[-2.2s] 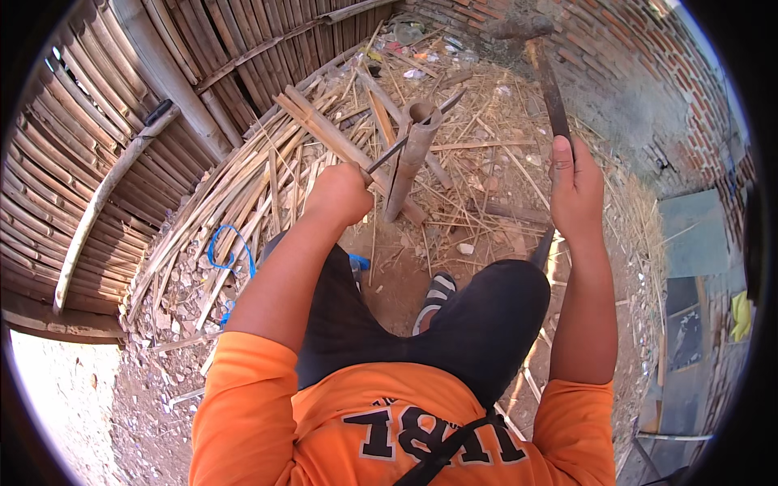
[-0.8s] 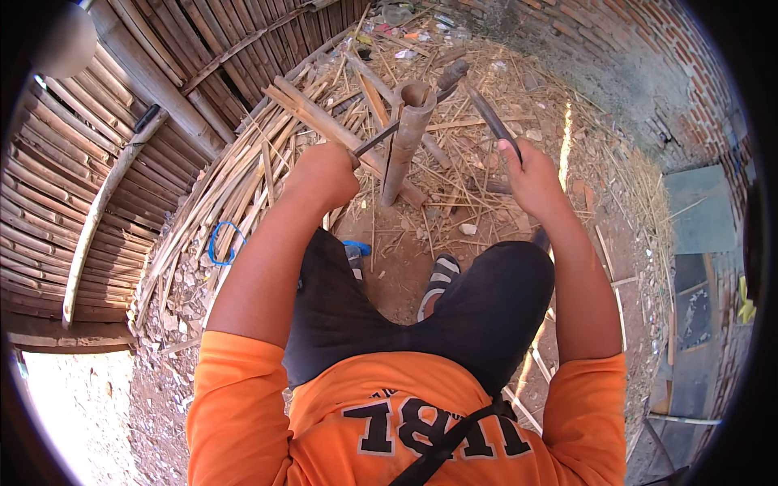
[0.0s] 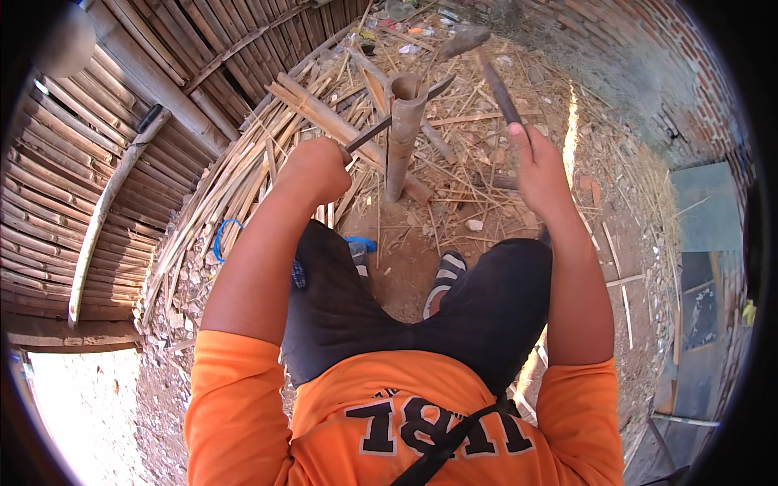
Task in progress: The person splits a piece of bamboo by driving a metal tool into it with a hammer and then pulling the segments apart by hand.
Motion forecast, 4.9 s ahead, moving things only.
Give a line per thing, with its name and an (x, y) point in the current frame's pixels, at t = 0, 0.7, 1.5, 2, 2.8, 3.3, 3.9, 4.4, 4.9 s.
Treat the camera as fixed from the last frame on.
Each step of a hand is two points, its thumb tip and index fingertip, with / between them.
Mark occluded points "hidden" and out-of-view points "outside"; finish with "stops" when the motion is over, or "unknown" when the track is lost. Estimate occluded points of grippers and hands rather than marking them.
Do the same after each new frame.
hammer with dark handle: (496, 83) (523, 66) (545, 74) (523, 83) (528, 63) (471, 120) (517, 74) (504, 96) (447, 130)
long machete knife: (379, 126) (356, 129) (374, 131) (371, 125) (368, 126) (380, 126) (358, 130) (361, 130) (351, 130)
hollow split bamboo tube: (402, 136) (390, 138) (399, 141) (393, 135) (388, 136) (399, 136) (381, 137) (386, 136) (376, 136)
left hand: (330, 177)/(335, 173) (310, 175)/(307, 168) (320, 170)/(328, 165) (323, 166)/(335, 157) (324, 165)/(326, 159) (332, 162)/(334, 155) (311, 169)/(311, 162) (314, 161)/(316, 158) (307, 161)/(305, 158)
right hand: (518, 122)/(520, 147) (529, 115)/(520, 141) (540, 131)/(525, 155) (526, 137)/(516, 160) (535, 117)/(521, 137) (496, 151)/(496, 168) (520, 126)/(508, 149) (484, 149)/(484, 169) (467, 157)/(473, 177)

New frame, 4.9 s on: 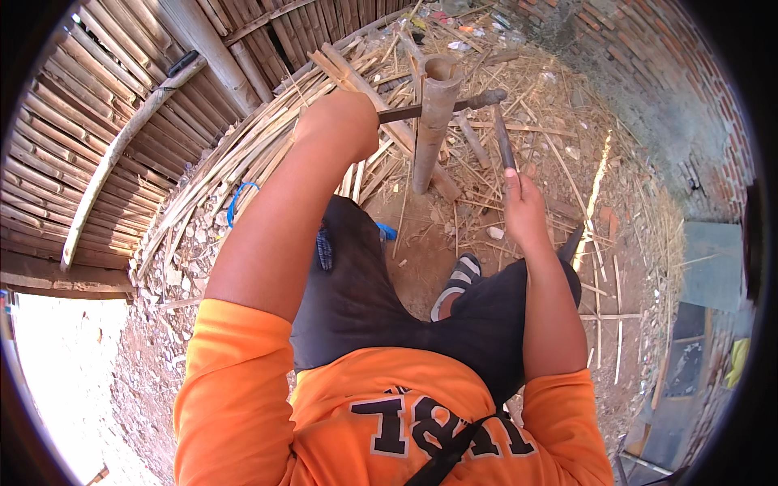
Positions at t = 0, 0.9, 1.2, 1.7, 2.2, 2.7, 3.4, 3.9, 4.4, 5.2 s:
hammer with dark handle: (501, 134) (547, 103) (505, 125) (518, 125) (584, 114) (559, 102) (497, 118) (560, 91) (571, 130) (622, 194)
long machete knife: (408, 112) (403, 111) (410, 108) (422, 106) (429, 106) (423, 108) (440, 121) (440, 124) (450, 138) (446, 200)
hollow split bamboo tube: (433, 124) (428, 122) (433, 120) (444, 120) (450, 121) (444, 121) (456, 132) (458, 130) (473, 129) (484, 179)
left hand: (356, 134)/(352, 131) (352, 130)/(348, 126) (355, 125)/(351, 122) (379, 134)/(366, 127) (404, 132)/(367, 115) (391, 141)/(366, 133) (390, 157)/(387, 153) (394, 160)/(389, 157) (422, 175)/(405, 170) (414, 228)/(389, 212)
right hand: (517, 165)/(516, 185) (549, 147)/(529, 170) (521, 161)/(511, 181) (519, 164)/(505, 185) (587, 172)/(563, 189) (551, 164)/(535, 192) (516, 171)/(525, 188) (546, 163)/(539, 180) (562, 186)/(543, 199) (595, 225)/(566, 215)

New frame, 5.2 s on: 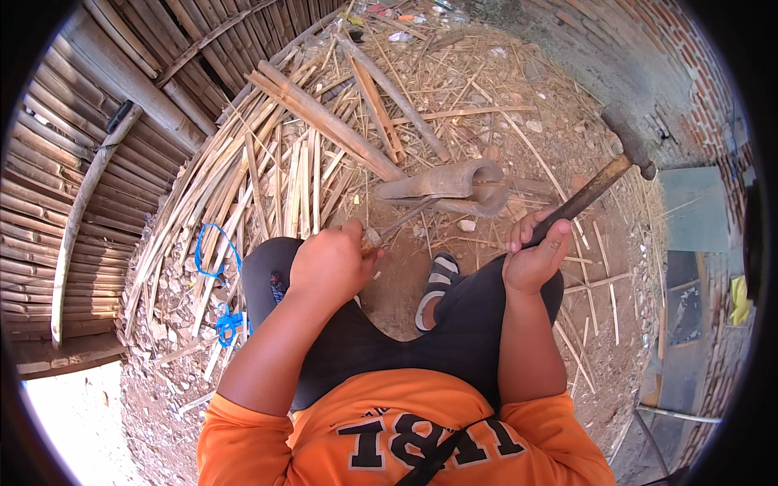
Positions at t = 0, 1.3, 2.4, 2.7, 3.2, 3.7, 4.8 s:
hammer with dark handle: (598, 185) (478, 144) (491, 128) (525, 98) (521, 113) (469, 147) (448, 140)
long machete knife: (406, 219) (409, 124) (405, 129) (404, 132) (417, 136) (404, 126) (398, 134)
hollow split bamboo tube: (442, 188) (430, 130) (430, 124) (432, 118) (446, 117) (429, 103) (427, 104)
left hand: (377, 255)/(348, 243) (385, 163)/(361, 159) (383, 172)/(364, 168) (382, 172)/(366, 170) (390, 173)/(376, 169) (383, 164)/(369, 161) (378, 171)/(367, 166)
right hand: (571, 224)/(538, 215) (494, 195)/(500, 204) (484, 182)/(492, 190) (506, 165)/(507, 177) (507, 178)/(508, 192) (485, 191)/(494, 208) (466, 183)/(483, 192)

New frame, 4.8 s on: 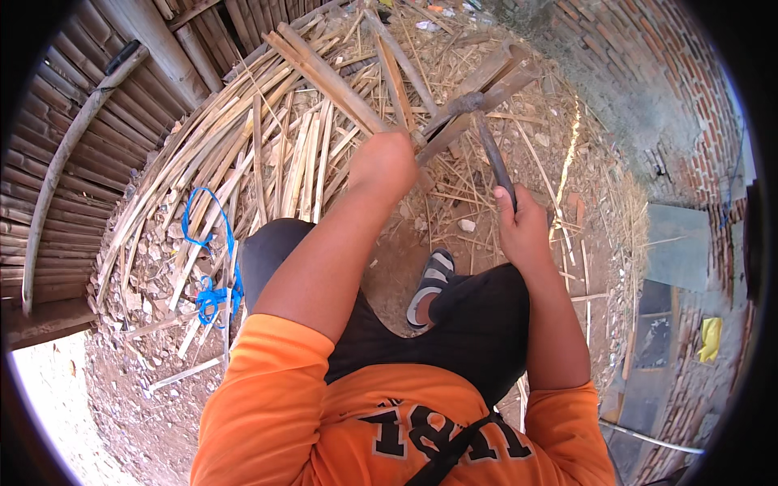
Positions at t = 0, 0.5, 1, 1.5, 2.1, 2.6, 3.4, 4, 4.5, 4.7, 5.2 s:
hammer with dark handle: (489, 143) (548, 115) (518, 125) (591, 139) (570, 105) (519, 150) (581, 153) (580, 162) (570, 156) stops
long machete knife: (435, 125) (434, 129) (431, 126) (415, 113) (399, 119) (385, 123) (319, 142) (340, 194) (361, 210) (358, 216) (342, 202)
hollow split bamboo tube: (472, 102) (469, 107) (463, 107) (442, 110) (428, 115) (414, 117) (317, 151) (330, 177) (344, 195) (342, 197) (334, 183)
left hand: (408, 159)/(396, 152) (404, 170)/(394, 154) (397, 166)/(391, 153) (383, 150)/(361, 140) (361, 145)/(346, 138) (353, 147)/(338, 138) (287, 143)/(283, 122) (314, 153)/(314, 139) (319, 155)/(327, 146) (315, 150)/(329, 146) (320, 156)/(318, 143)
right hand: (501, 189)/(511, 200) (535, 174)/(533, 186) (515, 175)/(520, 191) (570, 193)/(552, 208) (558, 157)/(553, 180) (532, 185)/(530, 200) (583, 205)/(566, 221) stops

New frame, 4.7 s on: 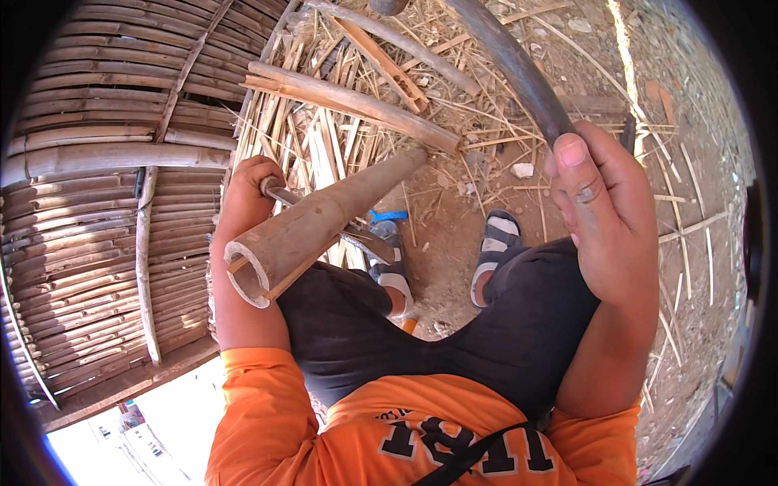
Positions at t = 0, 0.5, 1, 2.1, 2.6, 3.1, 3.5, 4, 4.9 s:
hammer with dark handle: (501, 46) (503, 51) outside outside (412, 40) outside outside (408, 60) outside
long machete knife: (345, 228) (327, 220) (326, 105) (339, 107) (327, 104) (338, 112) (327, 123) (326, 127) (313, 137)
hollow split bamboo tube: (320, 219) (310, 208) (350, 79) (366, 78) (350, 78) (364, 83) (348, 92) (344, 97) (327, 105)
left hand: (275, 191)/(280, 184) (282, 193)/(276, 183) (311, 151)/(293, 155) (318, 159)/(299, 162) (309, 162)/(294, 163) (312, 173)/(302, 168) (301, 185)/(291, 182) (300, 187)/(290, 183) (290, 192)/(282, 188)
right hand: (560, 137)/(552, 175) (563, 138)/(555, 177) (535, 98)/(554, 139) (481, 70)/(510, 108) (463, 66)/(491, 95) (497, 41)/(509, 81) (475, 64)/(498, 97) (462, 112)/(499, 140) (443, 96)/(478, 128)

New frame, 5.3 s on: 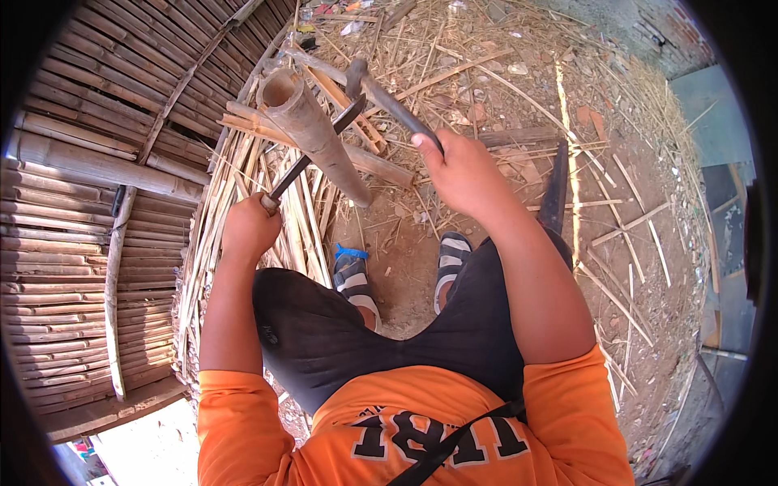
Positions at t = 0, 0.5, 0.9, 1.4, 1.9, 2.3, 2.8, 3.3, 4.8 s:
hammer with dark handle: (389, 104) (387, 95) (406, 65) (392, 86) (372, 117) (372, 99) (404, 87) (428, 65) (379, 54)
long machete knife: (301, 163) (309, 169) (301, 160) (300, 157) (299, 160) (307, 167) (317, 177) (312, 171) (305, 162)
hollow split bamboo tube: (316, 136) (326, 142) (317, 137) (318, 134) (314, 135) (323, 136) (334, 146) (328, 140) (316, 133)
right hand: (418, 133)/(439, 155) (418, 133)/(435, 155) (424, 119)/(438, 146) (408, 133)/(426, 155) (403, 141)/(421, 159) (405, 136)/(425, 158) (429, 136)/(443, 157) (437, 125)/(444, 150) (403, 109)/(418, 133)

